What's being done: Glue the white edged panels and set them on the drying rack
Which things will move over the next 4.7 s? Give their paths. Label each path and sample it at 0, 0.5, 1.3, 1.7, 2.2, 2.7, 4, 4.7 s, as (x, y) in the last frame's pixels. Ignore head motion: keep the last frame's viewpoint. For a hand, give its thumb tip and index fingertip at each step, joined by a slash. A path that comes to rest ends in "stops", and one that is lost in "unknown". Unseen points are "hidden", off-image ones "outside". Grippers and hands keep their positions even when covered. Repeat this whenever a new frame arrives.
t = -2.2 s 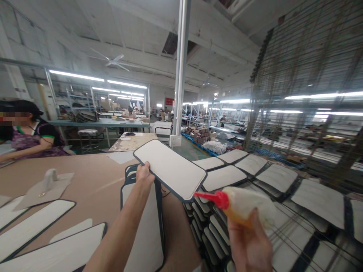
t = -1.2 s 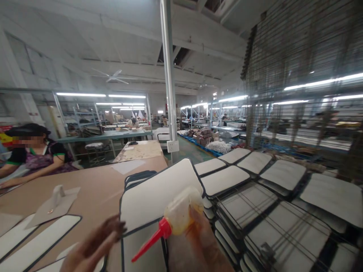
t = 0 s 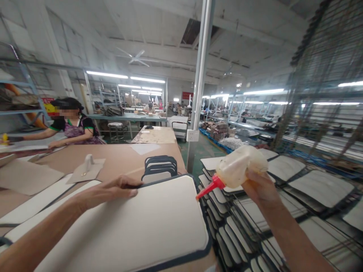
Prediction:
glue bottle with red nozzle: (238, 168) (248, 181) (256, 185) (255, 185) (252, 189) (245, 193) (241, 211) (231, 221)
white panel with dark edging: (128, 230) (128, 227) (143, 218) (149, 215) (156, 213) (160, 213) (162, 210) (163, 197)
left hand: (137, 195)/(145, 187) (139, 191)/(145, 185) (143, 192)/(152, 187) (145, 193)/(153, 189) (151, 196)/(157, 190) (155, 194)/(162, 188) (158, 181)/(160, 182) (159, 175)/(158, 177)
right hand: (245, 167)/(242, 154) (257, 180)/(249, 161) (260, 188)/(266, 173) (259, 186)/(269, 170) (253, 189)/(263, 178) (248, 195)/(260, 180) (239, 210)/(250, 188) (234, 228)/(232, 208)

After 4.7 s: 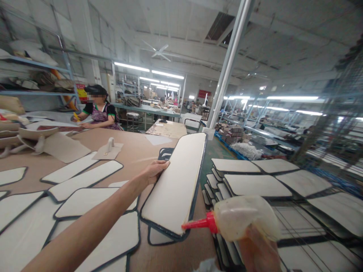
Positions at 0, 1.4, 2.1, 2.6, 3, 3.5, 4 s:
glue bottle with red nozzle: (243, 218) (247, 184) (248, 174) (252, 172) (251, 175) (241, 182) (216, 185)
white panel with dark edging: (177, 184) (182, 194) (184, 197) (184, 197) (179, 194) (177, 192) (181, 189)
left hand: (175, 164)/(174, 165) (182, 175)/(183, 168) (184, 183)/(188, 175) (182, 181)/(185, 174) (176, 179)/(179, 172) (173, 175)/(176, 167) (174, 178)/(174, 170)
right hand: (245, 225)/(245, 207) (246, 186)/(257, 179) (251, 172)/(257, 168) (252, 177)/(265, 171) (251, 182)/(261, 174) (243, 188)/(253, 180) (223, 186)/(232, 177)

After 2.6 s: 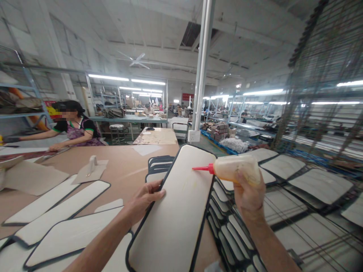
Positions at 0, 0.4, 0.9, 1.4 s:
glue bottle with red nozzle: (234, 169) (234, 172) (227, 180) (204, 189)
white panel with dark edging: (175, 208) (170, 206) (167, 203) (172, 198)
left hand: (170, 192)/(174, 183) (164, 191)/(168, 181) (161, 186)/(164, 177) (163, 189)/(163, 179)
right hand: (235, 174)/(246, 166) (235, 179)/(243, 169) (228, 187)/(237, 176) (210, 189)/(218, 177)

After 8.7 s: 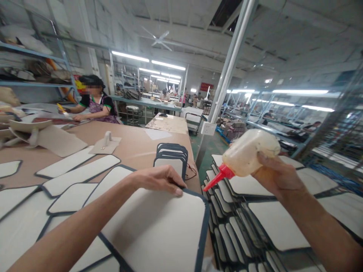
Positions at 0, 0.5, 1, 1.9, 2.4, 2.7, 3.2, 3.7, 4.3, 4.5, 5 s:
glue bottle with red nozzle: (250, 153) (254, 158) (255, 161) (255, 166) (259, 177) (260, 183) (261, 188) (262, 187) (267, 184) (264, 181) (254, 178)
white panel with dark edging: (153, 227) (149, 229) (143, 234) (133, 238) (128, 237) (127, 236) (126, 227) (128, 219) (144, 211) (153, 208) (159, 207)
left hand: (187, 197)/(187, 205) (188, 196)/(189, 205) (182, 197)/(182, 207) (175, 193)/(170, 205) (171, 187)/(175, 197) (170, 184)/(175, 193) (166, 180)/(167, 187) (161, 171)/(163, 177) (162, 165)/(160, 168) stops
right hand: (257, 150)/(251, 139) (263, 156)/(254, 139) (263, 160)/(258, 141) (264, 168)/(259, 145) (267, 178)/(261, 158) (268, 183)/(261, 158) (272, 190)/(254, 159) (267, 190)/(258, 161) (268, 187)/(279, 168) (267, 183)/(276, 166) (258, 180)/(266, 163)

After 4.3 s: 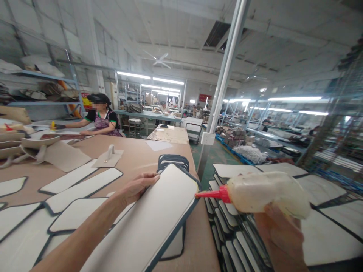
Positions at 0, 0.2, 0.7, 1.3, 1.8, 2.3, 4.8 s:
glue bottle with red nozzle: (264, 193) (261, 190) (251, 187) (249, 197) (251, 206) (256, 217) (221, 214)
white panel with dark edging: (147, 225) (156, 222) (162, 220) (159, 226) (157, 226) (156, 220) hidden
left hand: (164, 178)/(162, 181) (165, 179)/(162, 181) (165, 180)/(161, 183) (166, 178)/(163, 181) (161, 172)/(163, 174) (160, 166)/(163, 167) unknown
right hand: (264, 196)/(273, 177) (263, 192)/(270, 175) (254, 189)/(261, 172) (252, 199)/(255, 178) (254, 210)/(253, 184) (259, 223)/(252, 194) (230, 212)/(231, 195)

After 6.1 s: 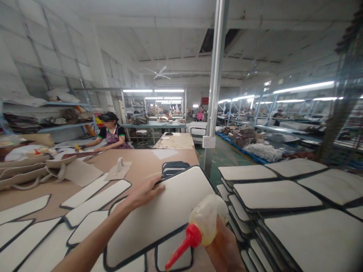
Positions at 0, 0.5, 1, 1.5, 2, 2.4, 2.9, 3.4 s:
glue bottle with red nozzle: (207, 220) (239, 195) (232, 185) (239, 190) (251, 196) (253, 199) (246, 203) (240, 209)
white panel with dark edging: (159, 215) (143, 228) (124, 241) (124, 238) (137, 231) (142, 229) (149, 227) (153, 226)
left hand: (165, 188)/(166, 180) (150, 199)/(160, 193) (133, 207)/(147, 201) (133, 204)/(146, 199) (139, 204)/(150, 197) (144, 203)/(155, 196) (148, 203)/(157, 195) (152, 201)/(159, 192)
right hand: (218, 214)/(209, 205) (247, 189)/(242, 182) (235, 184)/(232, 170) (242, 189)/(238, 170) (250, 195)/(257, 180) (253, 199)/(261, 188) (246, 203)/(258, 191) (240, 208)/(250, 199)

